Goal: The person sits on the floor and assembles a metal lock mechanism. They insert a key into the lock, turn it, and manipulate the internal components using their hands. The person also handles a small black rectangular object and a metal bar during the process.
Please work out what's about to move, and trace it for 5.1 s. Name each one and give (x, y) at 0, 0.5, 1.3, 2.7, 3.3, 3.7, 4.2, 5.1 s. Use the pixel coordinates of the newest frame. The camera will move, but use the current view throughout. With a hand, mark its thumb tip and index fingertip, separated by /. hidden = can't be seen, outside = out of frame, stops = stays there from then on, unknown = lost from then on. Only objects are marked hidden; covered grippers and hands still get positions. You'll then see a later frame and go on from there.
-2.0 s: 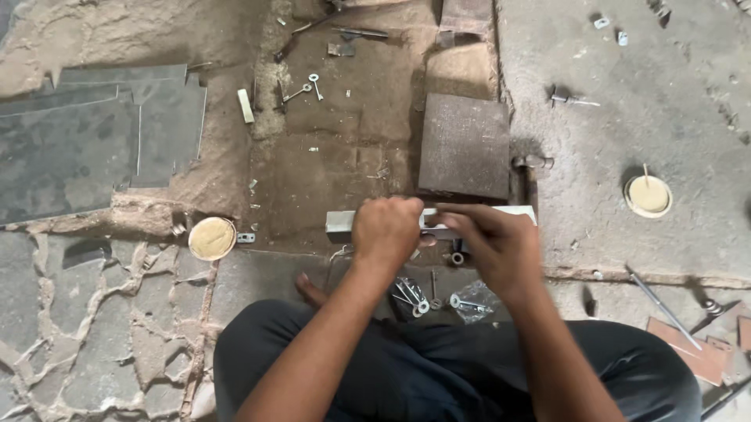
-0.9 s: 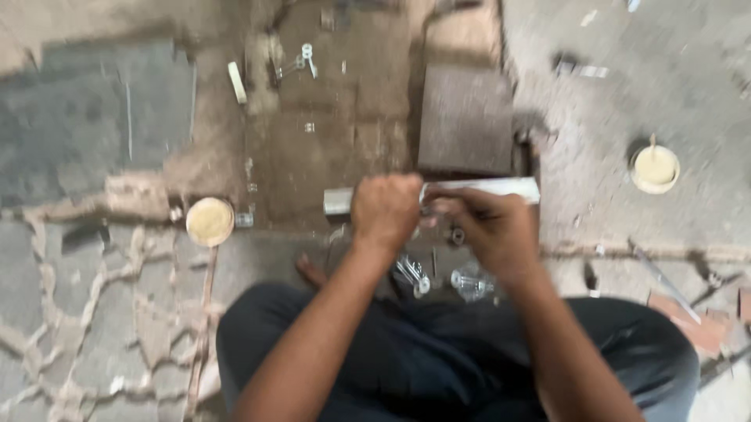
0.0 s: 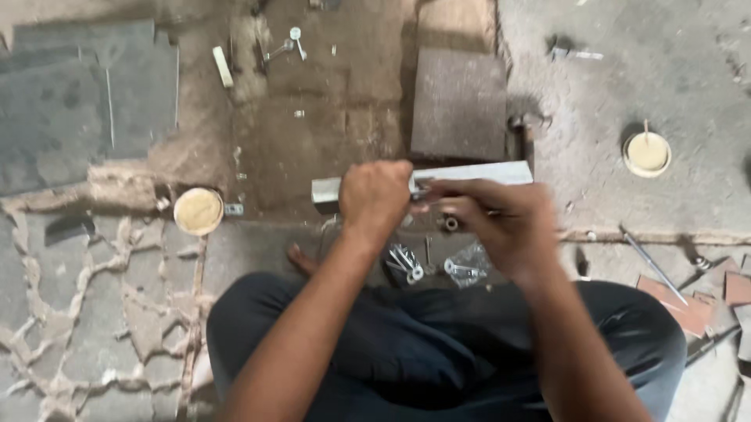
shallow metal tray with rectangular slot: (421, 185) (419, 196) (422, 197) (419, 199) (419, 205) (423, 190) (419, 203) (424, 197)
left hand: (420, 199)/(402, 197) (421, 213)/(401, 196) (424, 219)/(403, 195) (418, 204)/(400, 194) (421, 219)/(401, 196) (423, 218)/(399, 197) (425, 213)/(401, 194) (424, 211)/(404, 189)
right hand: (448, 206)/(434, 193) (463, 198)/(454, 184) (453, 192)/(447, 180) (442, 202)/(434, 192) (452, 202)/(442, 190) (450, 200)/(443, 192) (447, 196)/(440, 185) (450, 192)/(444, 182)

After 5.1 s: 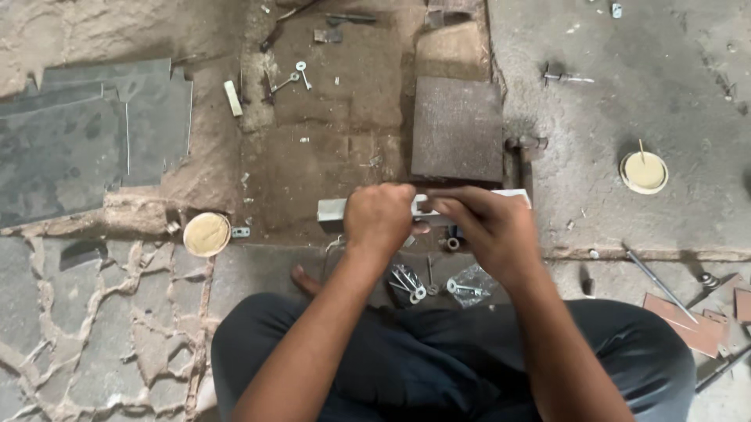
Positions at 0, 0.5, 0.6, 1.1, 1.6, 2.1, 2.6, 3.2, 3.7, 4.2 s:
shallow metal tray with rectangular slot: (424, 207) (423, 204) (419, 217) (418, 197) (404, 208) (377, 140) (358, 121) (396, 170) (424, 199) (427, 216)
thin dark metal file: (446, 207) (448, 218) (433, 214) (440, 208) (437, 207) (491, 266) (475, 268) stops
small black rectangular lock: (458, 232) (458, 232) (458, 232) (458, 232) (458, 232) (458, 232) (458, 232) (456, 225) (426, 154) (412, 182)
left hand: (424, 221)/(404, 200) (402, 205)/(401, 210) (401, 202)/(402, 207) (422, 227)/(398, 208) (410, 229)/(386, 209) (371, 184)/(328, 184) (363, 170)/(334, 168) (366, 205)/(368, 169) (392, 211)/(405, 185) (400, 225)/(411, 199)
right hand: (446, 201)/(440, 192) (438, 224)/(428, 209) (438, 213)/(433, 202) (427, 208)/(414, 197) (448, 201)/(443, 192) (453, 237)/(454, 230) (467, 221)/(469, 203) (467, 236)/(475, 205) (450, 189)/(455, 143) (440, 211)/(430, 197)

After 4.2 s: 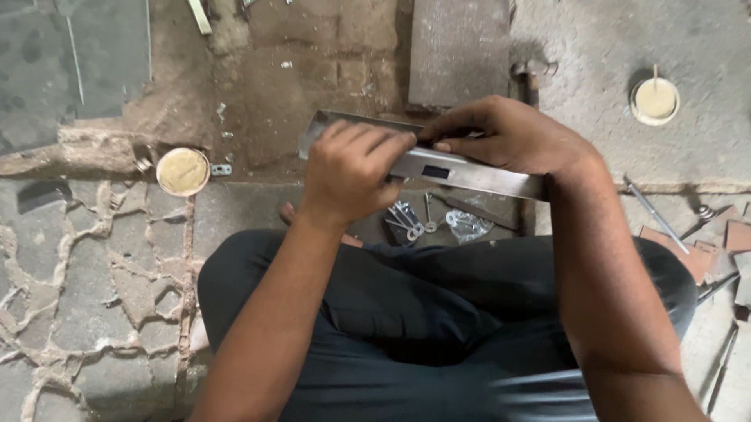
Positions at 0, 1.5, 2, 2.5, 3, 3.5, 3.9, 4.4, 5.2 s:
shallow metal tray with rectangular slot: (425, 158) (420, 163) (417, 168) (417, 171) (420, 167) (389, 142) (384, 153) (380, 151) (391, 147)
thin dark metal file: (475, 211) (475, 211) (475, 211) (475, 211) (475, 211) (475, 211) (473, 208) (469, 203) (440, 151)
small black rectangular lock: (432, 143) (445, 139) (435, 147) (431, 154) (435, 144) (471, 162) (471, 144) stops
left hand: (392, 169)/(407, 138) (391, 163)/(411, 145) (396, 169)/(410, 147) (393, 173)/(408, 152) (390, 177)/(407, 148) (371, 171)/(347, 132) (376, 174)/(346, 138) (385, 180)/(339, 158) (404, 180)/(350, 153)
right hand: (440, 152)/(428, 134) (435, 158)/(416, 147) (430, 162)/(406, 137) (430, 167)/(412, 157) (441, 155)/(423, 131) (471, 151)/(473, 135) (437, 207)/(441, 190) (479, 203)/(473, 196) (436, 143)/(430, 124)

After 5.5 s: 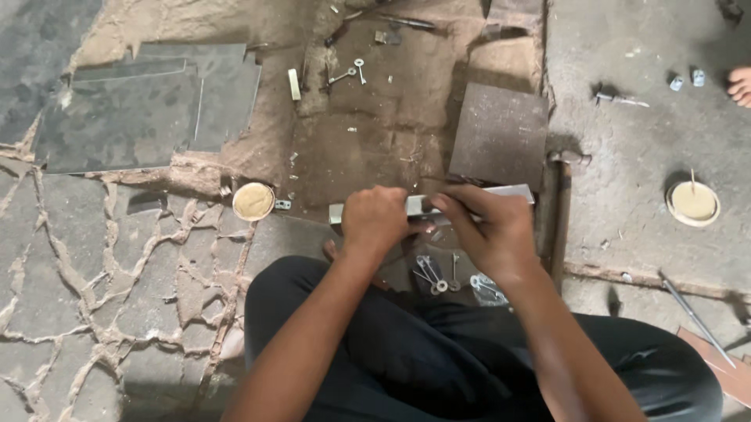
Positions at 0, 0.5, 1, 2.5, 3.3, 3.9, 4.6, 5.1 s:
shallow metal tray with rectangular slot: (431, 206) (432, 198) (428, 201) (423, 204) (420, 196) (425, 186) (418, 211) (418, 197)
thin dark metal file: (448, 203) (450, 197) (450, 223) (451, 220) (438, 209) (452, 196) (450, 214) (468, 202)
left hand: (434, 223)/(398, 201) (431, 227)/(399, 206) (424, 215)/(397, 205) (407, 205)/(400, 208) (419, 218)/(399, 208) (417, 205)/(404, 196) stops
right hand: (440, 198)/(441, 190) (444, 198)/(441, 189) (435, 226)/(433, 211) (432, 220)/(433, 208) (422, 213)/(423, 202) (433, 197)/(436, 186) (433, 202)/(434, 191) (443, 200)/(451, 186)

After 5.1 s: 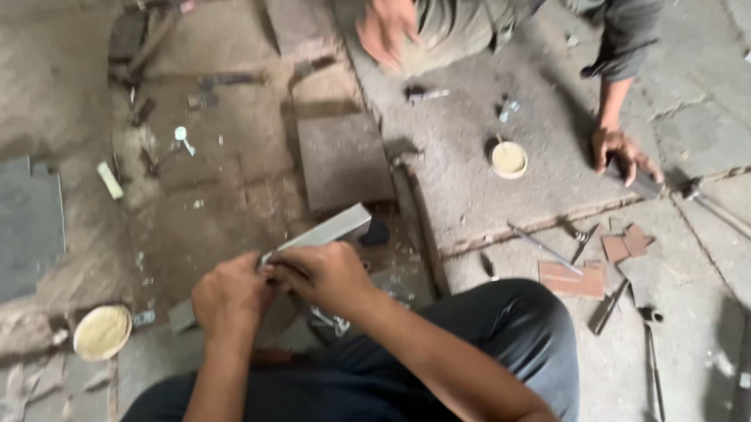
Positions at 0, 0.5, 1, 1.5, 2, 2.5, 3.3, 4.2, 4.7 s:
shallow metal tray with rectangular slot: (272, 265) (280, 250) (296, 255) (284, 253) (284, 255) (289, 247) (290, 246) (290, 258) (289, 260)
thin dark metal file: (291, 271) (295, 256) (278, 278) (278, 259) (277, 254) (286, 251) (287, 240) (298, 256) (285, 253)
left hand: (272, 270)/(259, 264) (263, 258)/(261, 262) (263, 248)/(266, 252) (260, 245)/(260, 250) (267, 252)/(263, 254) (275, 259)/(268, 263) (285, 265)/(273, 261) (270, 249)/(268, 250) (278, 261)/(269, 259)
right hand: (273, 274)/(278, 255) (269, 268)/(271, 253) (257, 263)/(255, 251) (273, 254)/(271, 245) (268, 250)/(267, 241) (278, 259)/(280, 253) (289, 249)/(290, 246) (285, 247)/(280, 238) (275, 259)/(277, 246)

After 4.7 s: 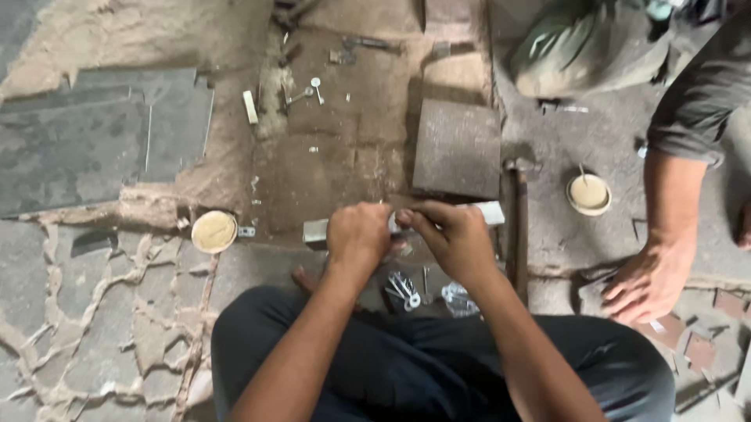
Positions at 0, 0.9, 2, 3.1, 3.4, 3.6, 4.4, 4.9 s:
thin dark metal file: (420, 218) (431, 242) (418, 226) (419, 223) (416, 226) (432, 228) (437, 246) (412, 229)
left hand: (393, 222)/(385, 218) (384, 218)/(385, 217) (374, 216)/(377, 217) (393, 229)/(381, 226) (396, 233)/(384, 222) (393, 224)/(384, 223) stops

